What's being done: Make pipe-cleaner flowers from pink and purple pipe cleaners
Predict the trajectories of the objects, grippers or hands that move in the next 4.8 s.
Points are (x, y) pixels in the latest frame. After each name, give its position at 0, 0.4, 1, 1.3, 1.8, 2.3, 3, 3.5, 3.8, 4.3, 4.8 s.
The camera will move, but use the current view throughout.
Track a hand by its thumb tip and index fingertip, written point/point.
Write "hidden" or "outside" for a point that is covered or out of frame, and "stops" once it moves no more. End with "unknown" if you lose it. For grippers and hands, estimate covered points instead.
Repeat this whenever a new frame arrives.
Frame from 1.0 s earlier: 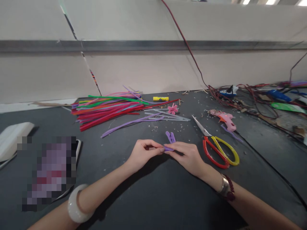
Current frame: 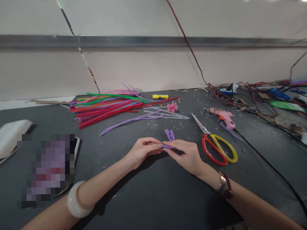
left hand: (162, 146)/(162, 144) (160, 141)/(162, 142) (162, 148)/(163, 146) (162, 148)/(165, 145) (163, 146)/(164, 144) (164, 149)/(167, 148) (164, 149)/(165, 145) (164, 149)/(165, 146) (165, 150)/(167, 146) (165, 149)/(166, 149) (163, 146)/(165, 146)
right hand: (168, 149)/(162, 145) (169, 150)/(162, 145) (170, 151)/(162, 148) (170, 152)/(162, 148) (168, 150)/(163, 145) (166, 150)/(166, 149) (165, 149)/(166, 150) (165, 149)/(166, 151) (165, 150)/(167, 151) (165, 148)/(165, 150) (169, 141)/(166, 144)

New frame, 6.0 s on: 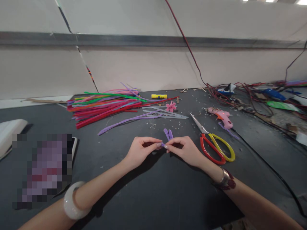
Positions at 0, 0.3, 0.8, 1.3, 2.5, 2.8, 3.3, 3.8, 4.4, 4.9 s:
folded purple pipe-cleaner petal: (163, 145) (165, 149) (164, 146) (164, 145) (164, 146) (164, 146) (174, 132) (176, 135) (172, 136) (172, 136)
left hand: (161, 145)/(163, 143) (163, 150)/(165, 148) (162, 146)/(162, 143) (162, 146)/(162, 143) (161, 146)/(162, 144) (162, 147)/(162, 144) (160, 145)/(162, 141) (161, 144)/(166, 141) (164, 135)/(168, 135) (157, 134)/(165, 133)
right hand: (166, 146)/(165, 150) (169, 151)/(169, 157) (168, 151)/(166, 150) (168, 148)/(164, 148) (166, 150)/(164, 151) (166, 148)/(165, 151) (176, 138)/(177, 144) (180, 134)/(184, 143) (175, 138)/(176, 142) (176, 137)/(178, 143)

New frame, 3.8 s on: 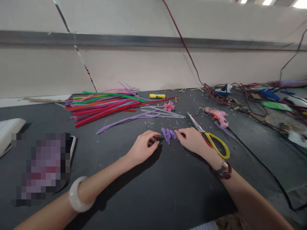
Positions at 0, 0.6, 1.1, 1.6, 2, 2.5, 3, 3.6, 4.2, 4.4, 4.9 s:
long purple pipe cleaner: (127, 119) (127, 119) (127, 119) (129, 118) (132, 120) (128, 125) (138, 162) (161, 184) (155, 183) (152, 183) (154, 187)
left hand: (159, 143)/(163, 139) (162, 134)/(166, 134) (156, 133)/(163, 132) (133, 119)/(135, 117) (139, 119)/(141, 118) (141, 126)/(147, 124) (158, 140)/(164, 139) (169, 151)/(172, 150) (168, 147)/(169, 152) (171, 151)/(171, 158) (172, 155)/(176, 156)
right hand: (177, 133)/(181, 142) (173, 137)/(173, 141) (173, 136)/(176, 142) (174, 134)/(178, 141) (179, 129)/(175, 120) (173, 134)/(170, 135) (171, 138)/(171, 140) (172, 136)/(171, 137) (169, 139)/(170, 140) (169, 140)/(164, 139) (168, 138)/(165, 138)

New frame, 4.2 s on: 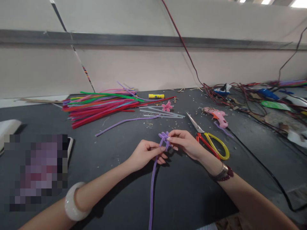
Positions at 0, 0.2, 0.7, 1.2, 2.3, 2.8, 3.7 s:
long purple pipe cleaner: (152, 186) (149, 186) (151, 191) (154, 190) (155, 181) (153, 181) (148, 180)
left hand: (166, 149)/(168, 154) (169, 152)/(169, 160) (171, 156)/(174, 158) (168, 151)/(170, 161) (168, 152)/(170, 163) (167, 149)/(168, 158) (166, 147)/(167, 151)
right hand: (167, 140)/(168, 141) (167, 141)/(162, 140) (166, 139)/(164, 139) (167, 140)/(164, 141) (167, 140)/(166, 141) (165, 141)/(162, 142) (170, 131)/(167, 132)

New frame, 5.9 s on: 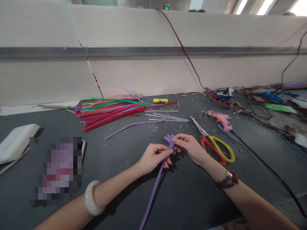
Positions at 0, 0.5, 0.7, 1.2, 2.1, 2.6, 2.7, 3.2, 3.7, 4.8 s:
long purple pipe cleaner: (154, 189) (153, 186) (151, 186) (149, 187) (141, 179) (151, 178) (150, 177) (144, 175) (137, 181) (147, 168)
left hand: (172, 150)/(174, 155) (173, 149)/(174, 156) (173, 148)/(174, 156) (173, 149)/(174, 157) (169, 148)/(170, 145) (168, 145)/(170, 146) (167, 144)/(169, 145) (167, 144)/(166, 145) (166, 147)/(171, 143) (168, 148)/(169, 143)

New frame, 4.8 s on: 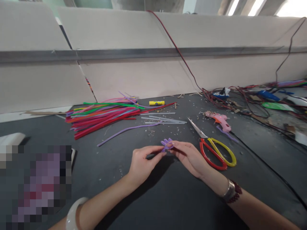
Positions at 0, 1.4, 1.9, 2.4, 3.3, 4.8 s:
long purple pipe cleaner: (141, 179) (134, 184) (129, 187) (130, 156) (150, 168) (224, 170)
left hand: (165, 154)/(166, 149) (167, 153)/(167, 158) (165, 157)/(165, 160) (162, 152)/(165, 152) (170, 153)/(169, 156) (168, 150)/(165, 150)
right hand: (174, 144)/(169, 146) (169, 150)/(172, 157) (172, 156)/(170, 159) (170, 149)/(166, 151) (171, 152)/(169, 150) (169, 159)/(166, 159)

